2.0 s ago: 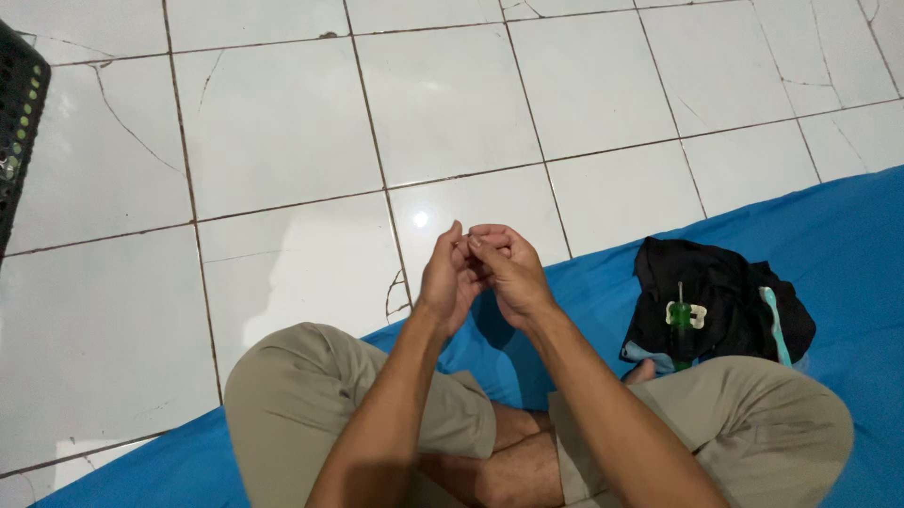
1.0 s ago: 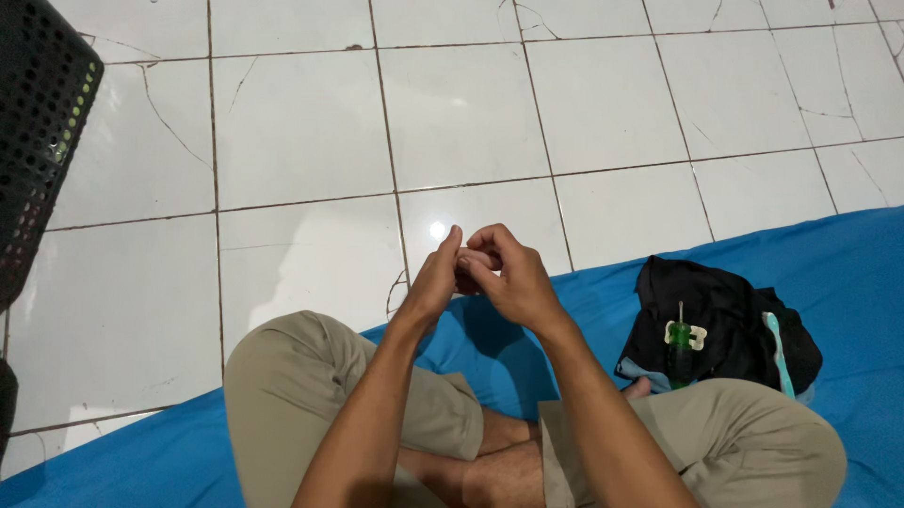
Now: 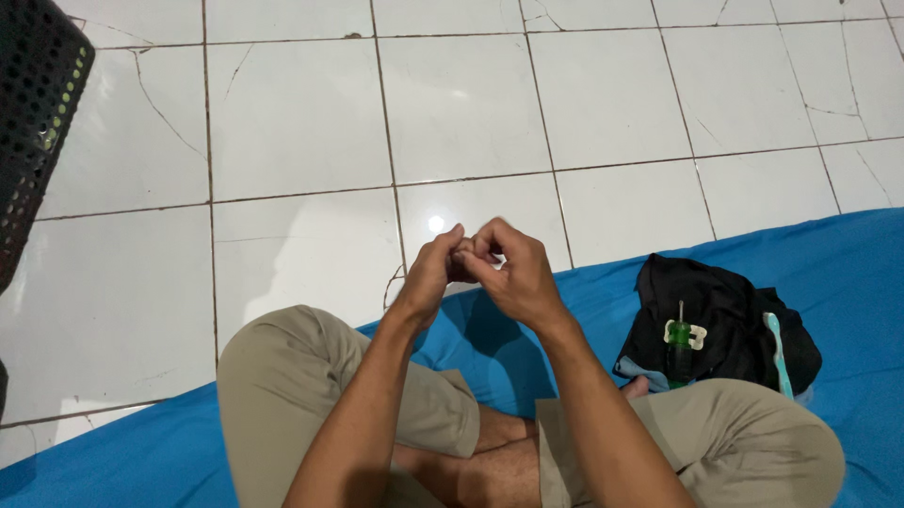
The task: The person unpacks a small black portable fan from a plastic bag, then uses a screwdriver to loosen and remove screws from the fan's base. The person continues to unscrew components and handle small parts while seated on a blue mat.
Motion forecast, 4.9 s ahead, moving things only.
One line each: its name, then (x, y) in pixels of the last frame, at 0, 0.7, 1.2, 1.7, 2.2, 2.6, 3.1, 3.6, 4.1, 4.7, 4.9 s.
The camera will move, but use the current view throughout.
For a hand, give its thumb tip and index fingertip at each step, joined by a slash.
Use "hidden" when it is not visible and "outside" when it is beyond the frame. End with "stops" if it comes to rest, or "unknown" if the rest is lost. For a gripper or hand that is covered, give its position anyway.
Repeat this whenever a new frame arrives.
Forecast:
black plastic bag with white print: (3, 384) (3, 384) (3, 384) (3, 384) outside outside (202, 234) (436, 142) (473, 122) (489, 131) (493, 126)
left hand: (455, 223)/(485, 259) (416, 202)/(491, 242) (335, 219)/(401, 252) (52, 283)/(118, 287) outside (37, 308)/(48, 311) (300, 184)/(303, 185) (463, 257)/(469, 248) (399, 188)/(382, 173) (344, 171)/(348, 184) (356, 174)/(357, 184)
right hand: (463, 254)/(482, 253) (457, 238)/(473, 222) (353, 249)/(349, 235) (73, 317)/(72, 306) (102, 333)/(110, 323) (89, 312)/(101, 308) (324, 203)/(327, 198) (496, 187)/(507, 172) (429, 192)/(434, 185) (408, 156)/(409, 147) (417, 147)/(418, 136)

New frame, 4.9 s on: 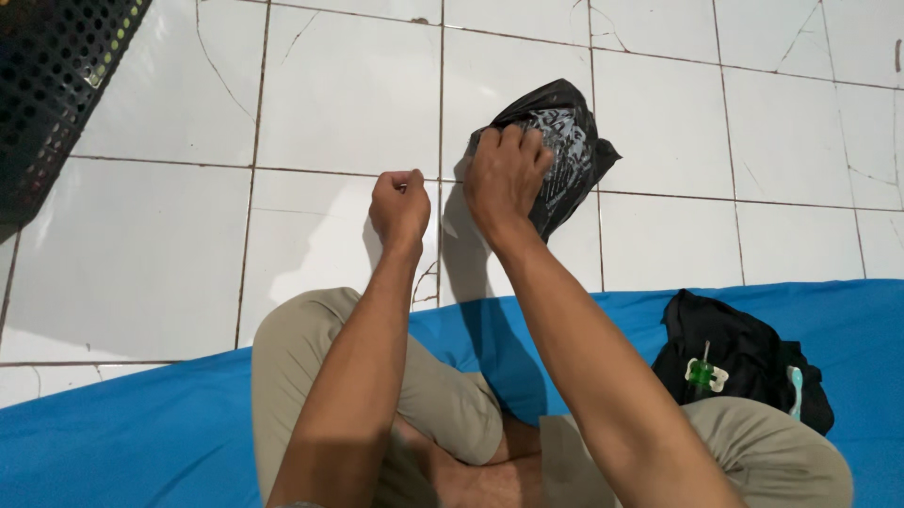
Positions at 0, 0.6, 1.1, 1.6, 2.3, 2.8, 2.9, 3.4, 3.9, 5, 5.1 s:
black plastic bag with white print: (557, 147) (540, 157) (543, 166) (532, 162) (533, 178) (526, 178) (528, 177) (551, 175) (554, 160) (558, 169) (558, 169)
left hand: (415, 174)/(412, 183) (450, 192)/(441, 191) (481, 237)/(465, 227) (466, 210)/(460, 210) (465, 250)/(429, 215) (455, 229)/(431, 218) (448, 221)/(435, 216) (466, 208)/(460, 203) (506, 190)/(497, 190) (420, 120)/(391, 115) (415, 120)/(390, 122)
right hand: (485, 157)/(487, 146) (538, 227)/(528, 216) (517, 238)/(519, 218) (510, 253)/(504, 249) (538, 254)/(554, 255) (555, 247)/(553, 254) (567, 245)/(566, 252) (513, 249)/(525, 234) (577, 209)/(602, 189) (416, 432)/(449, 343) (421, 417)/(482, 319)

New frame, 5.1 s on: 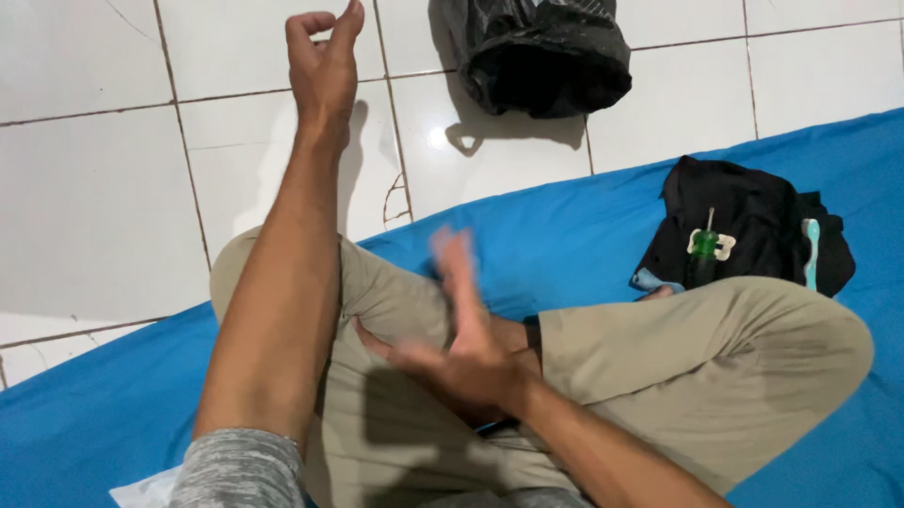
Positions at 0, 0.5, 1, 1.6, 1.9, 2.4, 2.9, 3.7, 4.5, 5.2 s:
black plastic bag with white print: (544, 51) (544, 51) (544, 51) (509, 26) (510, 33) (505, 30) (515, 26) (508, 44) (477, 46) (503, 55)
small black portable fan: hidden hidden hidden hidden hidden hidden hidden (501, 109) (486, 111) (484, 160)
left hand: (356, 10)/(332, 21) (316, 21)/(322, 48) (296, 45)/(325, 78) (422, 116)/(384, 63) (463, 143)/(447, 144) (478, 133)/(474, 96) (468, 106)/(434, 59) (429, 82)/(412, 76) (417, 110)/(403, 86) (483, 59)/outside
right hand: (410, 342)/(462, 233) (430, 260)/(411, 270) (388, 182)/(384, 174) (538, 86)/(571, 45) (524, 98)/(534, 88) (512, 64)/(499, 70) (528, 52)/(536, 61) (550, 78)/(545, 88) (552, 61)/(526, 74) (514, 85)/(512, 89)

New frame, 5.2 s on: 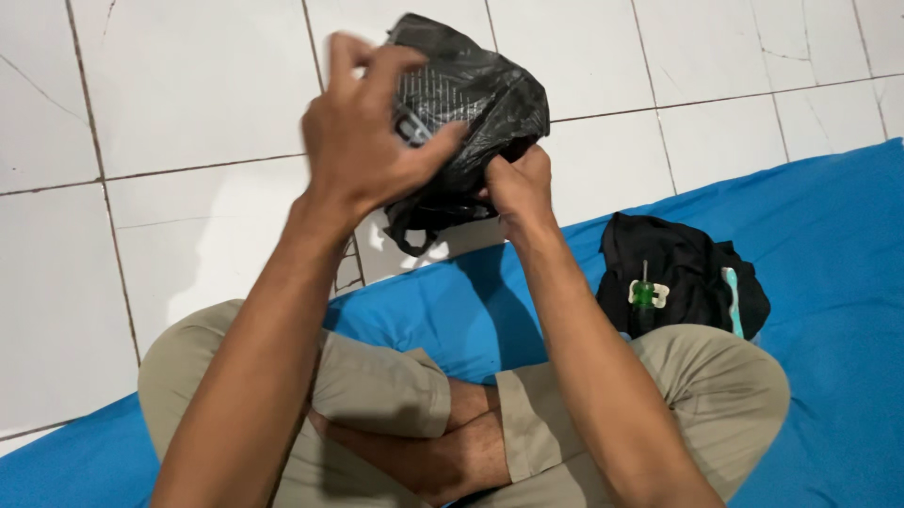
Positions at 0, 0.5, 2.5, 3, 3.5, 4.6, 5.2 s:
black plastic bag with white print: (466, 113) (384, 105) (404, 132) (403, 140) (416, 161) (182, 62) outside
small black portable fan: (452, 209) (485, 146) (489, 90) (503, 88) (574, 60) (534, 75) (486, 90)
left hand: (452, 125)/(408, 65) (511, 62)/(499, 52) (431, 4)/outside (380, 32)/(357, 38) (344, 91)/(326, 92) outside (360, 118)/(338, 82)
right hand: (478, 141)/(476, 143) (469, 142)/(494, 118) (481, 143)/(523, 69) (507, 133)/(558, 70) (605, 96)/(610, 85) (576, 112)/(556, 112) (528, 136)/(512, 127)

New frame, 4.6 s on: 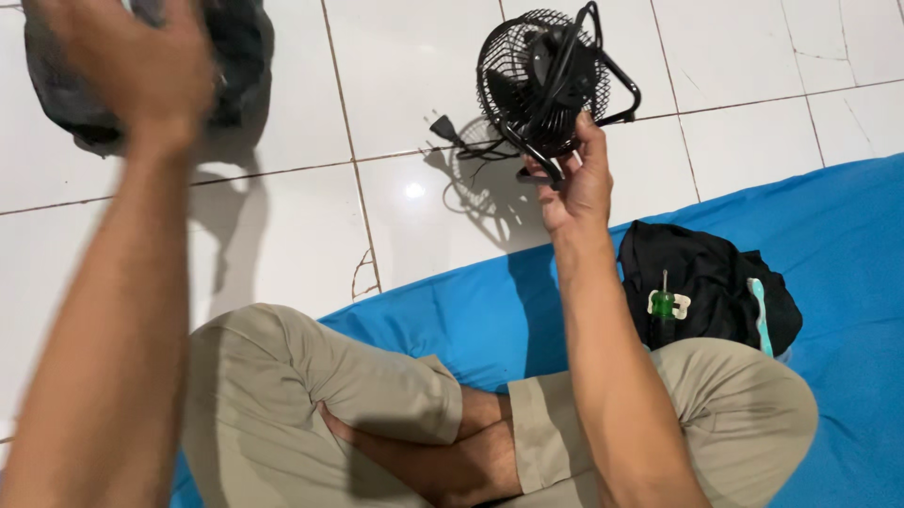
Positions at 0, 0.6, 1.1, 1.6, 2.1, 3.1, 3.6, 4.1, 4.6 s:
black plastic bag with white print: (198, 71) (91, 8) stops
small black portable fan: (544, 82) (496, 96) (440, 121) (425, 115) (380, 60) (413, 81) (415, 85) (402, 87) (374, 70)
left hand: outside (373, 125)/(351, 90) (405, 132)/(389, 113) (394, 126)/(389, 123) (329, 102)/(349, 105) (374, 126)/(358, 74) (404, 140)/(352, 58) (415, 138)/(338, 52) (389, 123)/(301, 48)
right hand: (587, 117)/(567, 118) (538, 141)/(523, 133) (487, 161)/(484, 145) (490, 127)/(478, 116) (459, 166)/(454, 146) (531, 116)/(529, 106) (517, 120)/(505, 121) (465, 132)/(466, 131) (572, 105)/(524, 132)

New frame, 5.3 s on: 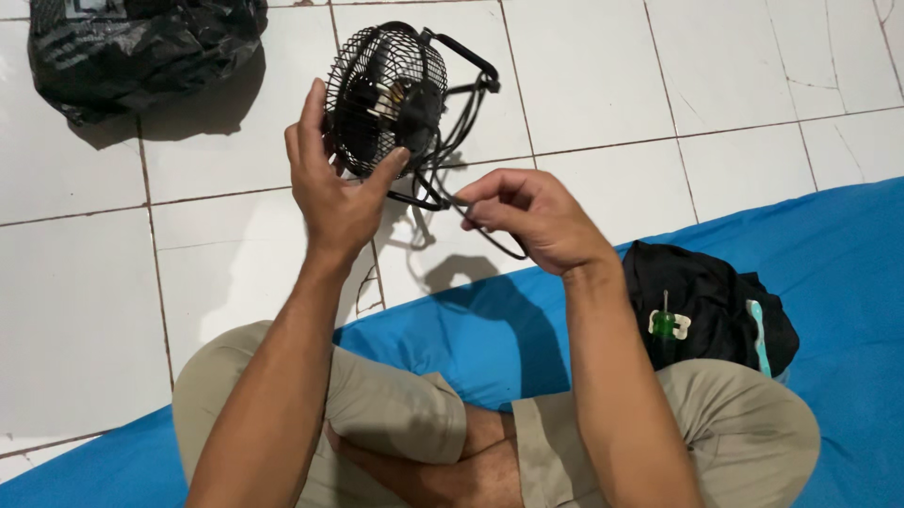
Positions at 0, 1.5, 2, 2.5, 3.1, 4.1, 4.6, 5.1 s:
small black portable fan: (387, 103) (430, 123) (393, 115) (348, 111) (356, 112) (414, 119) (431, 131) (398, 111)
left hand: (406, 152)/(318, 80) (436, 180)/(374, 108) (412, 164)/(329, 96) (374, 150)/(282, 100) (385, 156)/(299, 94) (396, 179)/(385, 128) (424, 184)/(379, 121) (411, 165)/(336, 100)
right hand: (486, 208)/(475, 198) (497, 154)/(496, 143) (484, 153)/(477, 138) (689, 105)/(684, 78) (595, 129)/(639, 107) (506, 142)/(504, 125) (524, 137)/(517, 125) (530, 136)/(541, 105)

